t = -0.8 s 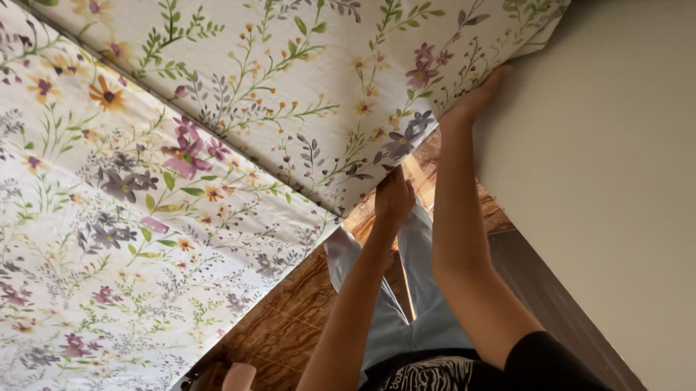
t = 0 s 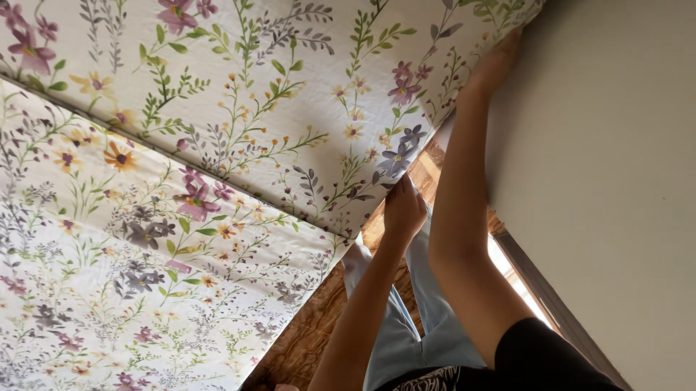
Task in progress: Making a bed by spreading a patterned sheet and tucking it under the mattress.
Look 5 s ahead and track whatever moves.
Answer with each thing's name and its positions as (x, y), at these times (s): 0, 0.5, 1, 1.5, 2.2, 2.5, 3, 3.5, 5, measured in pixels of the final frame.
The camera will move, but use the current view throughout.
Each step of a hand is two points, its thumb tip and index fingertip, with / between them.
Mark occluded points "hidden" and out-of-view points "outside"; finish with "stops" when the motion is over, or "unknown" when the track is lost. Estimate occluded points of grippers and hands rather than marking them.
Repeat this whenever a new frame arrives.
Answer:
white floral bed sheet: (217, 179) (223, 213) (219, 282) (244, 314) outside stops
left hand: (419, 193)/(401, 170) (420, 198)/(403, 183) (359, 267)/(354, 259) (325, 304)/(311, 290) outside/(304, 390) outside outside outside outside
right hand: (520, 31)/(516, 22) (504, 68)/(516, 54) (385, 245)/(383, 234) (352, 280)/(335, 265) outside outside outside outside outside

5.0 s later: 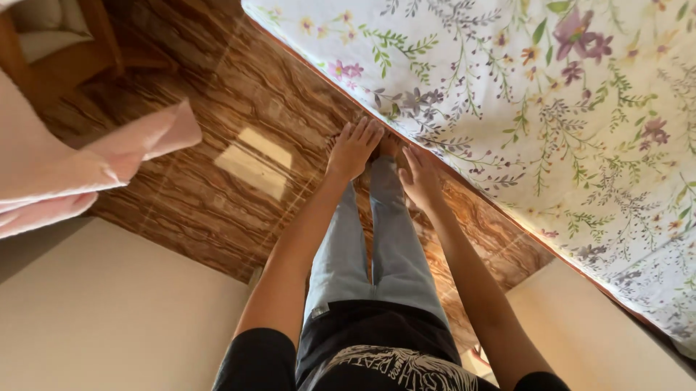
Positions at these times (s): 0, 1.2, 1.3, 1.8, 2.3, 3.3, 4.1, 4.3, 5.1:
white floral bed sheet: (555, 130) (549, 124) (550, 123) outside stops
left hand: (364, 150)/(379, 128) (372, 136)/(375, 117) (377, 140)/(377, 119) (354, 130)/(351, 108) (293, 109)/(280, 79) (104, 159)/(16, 109) outside outside unknown
right hand: (399, 170)/(407, 147) (395, 157)/(402, 138) (401, 162)/(406, 142) (389, 164)/(395, 140) (306, 130)/(304, 99) (247, 76)/outside outside outside unknown

